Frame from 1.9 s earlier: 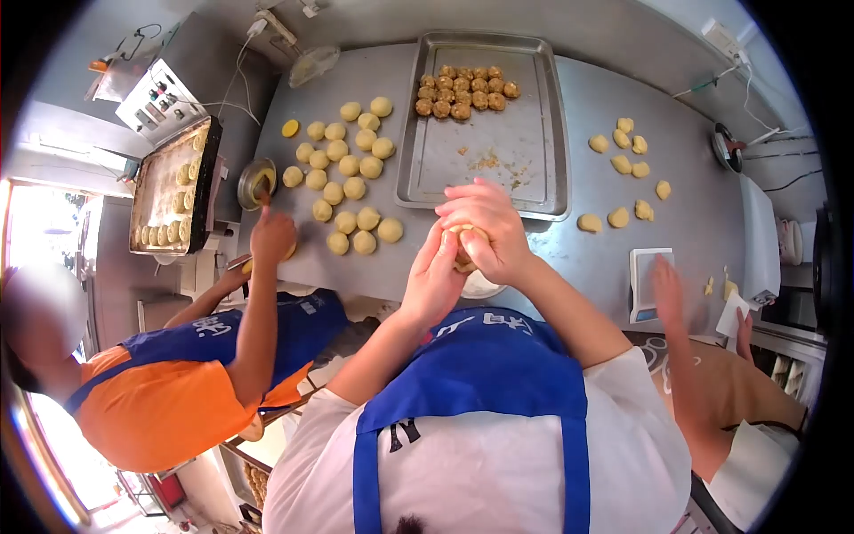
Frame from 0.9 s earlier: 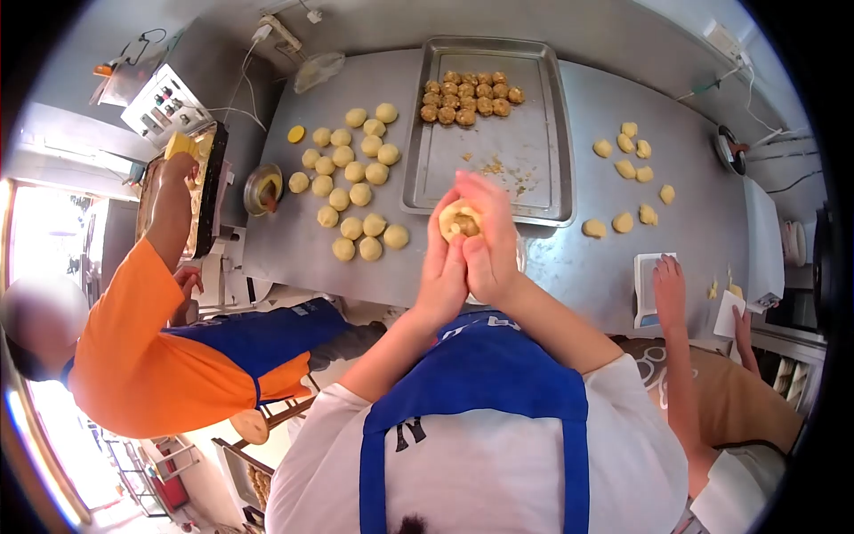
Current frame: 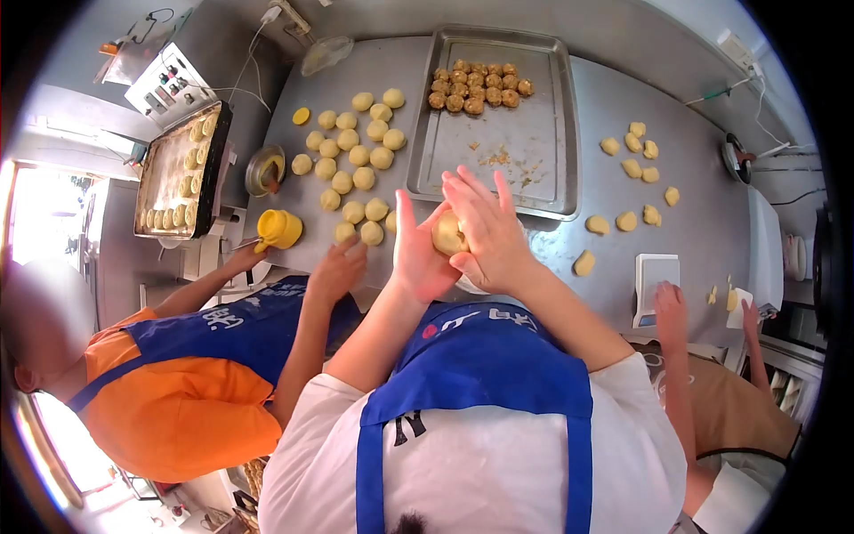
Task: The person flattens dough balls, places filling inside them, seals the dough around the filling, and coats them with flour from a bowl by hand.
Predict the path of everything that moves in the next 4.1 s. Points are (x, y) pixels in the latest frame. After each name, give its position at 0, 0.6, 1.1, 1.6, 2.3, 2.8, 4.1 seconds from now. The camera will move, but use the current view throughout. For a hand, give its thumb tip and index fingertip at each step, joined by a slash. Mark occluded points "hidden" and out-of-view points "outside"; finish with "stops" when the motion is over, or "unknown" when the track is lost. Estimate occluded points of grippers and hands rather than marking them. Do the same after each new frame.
filled dough ball: (451, 232) (452, 257) (348, 238) stops
yellow dough piece: (584, 263) (584, 263) (587, 250) (477, 248) (444, 268) (458, 243) (454, 182)
brown filling ball: (474, 105) (474, 105) (474, 105) (474, 105) (474, 105) (474, 105) (496, 130)
left hand: (405, 193)/(472, 191) (426, 231)/(448, 232) (335, 260)/(341, 266) (405, 256)/(422, 251) (394, 222)/(463, 201) (413, 197)/(489, 206) (449, 194)/(457, 193)
right hand: (448, 244)/(446, 210) (484, 260)/(477, 240) (585, 255)/(592, 243) (481, 256)/(486, 241) (438, 241)/(430, 210) (447, 181)/(432, 176) (494, 138)/(501, 122)

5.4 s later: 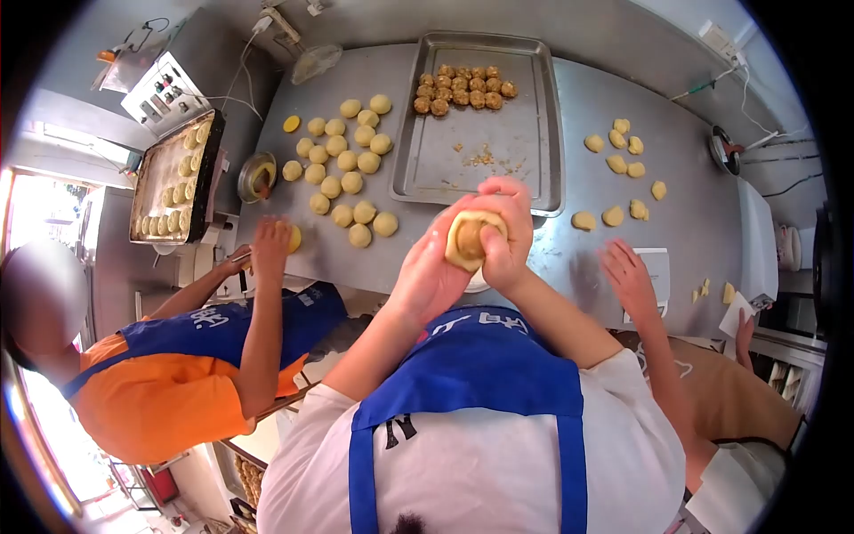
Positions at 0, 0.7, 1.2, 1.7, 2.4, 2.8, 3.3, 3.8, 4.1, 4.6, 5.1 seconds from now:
yellow dough piece: (475, 239) (437, 224) (442, 229) (454, 213) (435, 239) (398, 245) (305, 241) hidden hidden hidden hidden
brown filling ball: (470, 239) (459, 235) (451, 233) (469, 217) hidden hidden hidden hidden hidden hidden hidden
yellow dough piece: hidden (580, 248) (580, 248) (580, 248) (580, 248) (580, 248) (550, 244) (473, 209) (436, 194) hidden hidden
left hand: (444, 228)/(469, 202) (443, 225)/(456, 192) (435, 226)/(451, 186) (439, 225)/(449, 182) (426, 205)/(458, 201) (372, 227)/(392, 225) (369, 226)/(363, 215) (463, 220)/(475, 225) (449, 180)/(452, 183) (461, 201)/(512, 219) (393, 195)/(445, 184)
right hand: (473, 239)/(467, 207) (453, 219)/(437, 212) (451, 215)/(435, 212) (465, 208)/(450, 197) (441, 247)/(427, 217) (487, 249)/(484, 233) (536, 255)/(545, 238) (458, 258)/(471, 251) (474, 284)/(492, 268) (471, 241)/(483, 214) (423, 207)/(417, 189)

